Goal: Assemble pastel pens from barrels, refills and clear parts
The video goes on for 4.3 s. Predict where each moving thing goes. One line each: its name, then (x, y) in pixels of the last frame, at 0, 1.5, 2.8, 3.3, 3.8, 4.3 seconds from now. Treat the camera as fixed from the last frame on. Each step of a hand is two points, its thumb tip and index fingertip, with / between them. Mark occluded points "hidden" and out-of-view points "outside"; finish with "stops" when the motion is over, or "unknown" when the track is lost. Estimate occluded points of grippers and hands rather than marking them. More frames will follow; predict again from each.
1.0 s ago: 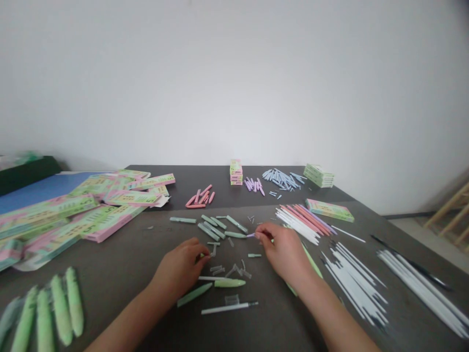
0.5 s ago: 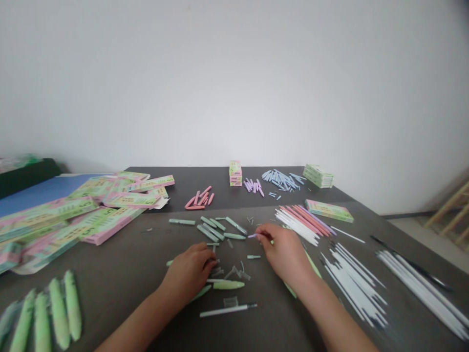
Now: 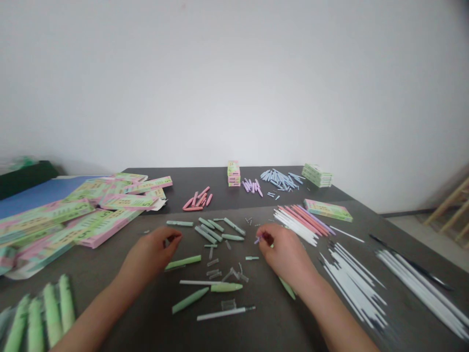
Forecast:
small purple pen part: (258, 241) hidden (238, 280) (232, 264) (228, 262) (224, 266)
clear plastic pen cap: (229, 304) (229, 304) (230, 291) (222, 273) (218, 265) (216, 271)
left hand: (180, 237)/(181, 239) (188, 252)/(188, 253) (226, 292)/(226, 300) (224, 277)/(220, 286) (219, 270)/(217, 277) (219, 272)/(220, 277)
right hand: (265, 240)/(257, 241) (266, 224)/(273, 223) (242, 282)/(235, 280) (239, 265)/(232, 264) (236, 264)/(229, 263) (229, 266)/(221, 267)

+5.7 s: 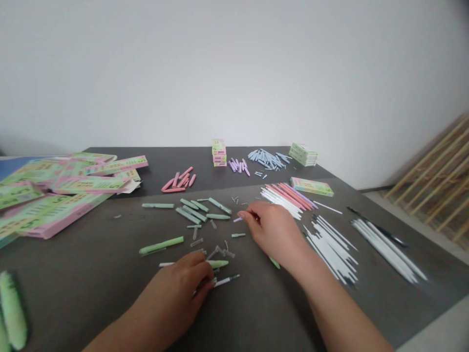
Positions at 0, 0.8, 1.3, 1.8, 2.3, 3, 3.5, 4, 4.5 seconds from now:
small purple pen part: (238, 220) (234, 246) (236, 242) (235, 243) (221, 249) (216, 246) (213, 246) (209, 249) (236, 224)
left hand: (207, 279)/(212, 290) (209, 272)/(214, 282) (207, 270)/(212, 277) (206, 268)/(212, 273) (208, 266)/(208, 272) (206, 260)/(203, 268) (204, 258)/(202, 266) (202, 258)/(202, 263) (198, 277)/(205, 286)
right hand: (242, 213)/(247, 224) (242, 241)/(238, 246) (246, 240)/(237, 245) (245, 240)/(235, 245) (228, 246)/(221, 250) (223, 241)/(215, 246) (222, 242)/(212, 249) (215, 242)/(212, 251) (244, 218)/(241, 224)

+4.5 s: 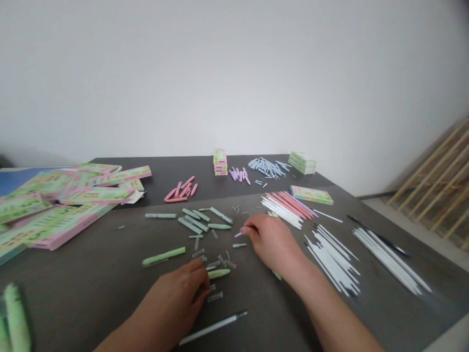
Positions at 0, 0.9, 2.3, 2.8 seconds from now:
small purple pen part: (239, 235) (234, 247) (214, 245) (214, 247)
left hand: (202, 288)/(208, 298) (210, 260)/(213, 270) (201, 256)/(204, 258) (201, 260)/(205, 261)
right hand: (246, 228)/(244, 235) (239, 243)/(233, 246) (225, 241)/(216, 243) (225, 241)/(217, 243)

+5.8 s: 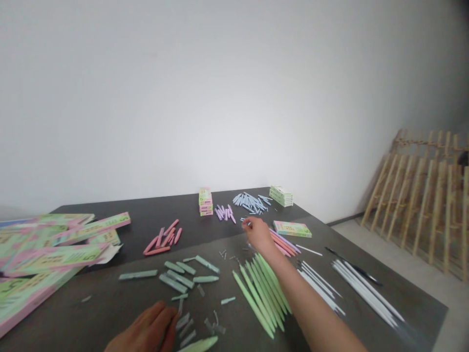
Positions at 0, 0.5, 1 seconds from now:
right hand: (242, 224)/(242, 224) (224, 220)/(226, 216) (258, 216)/(257, 221)

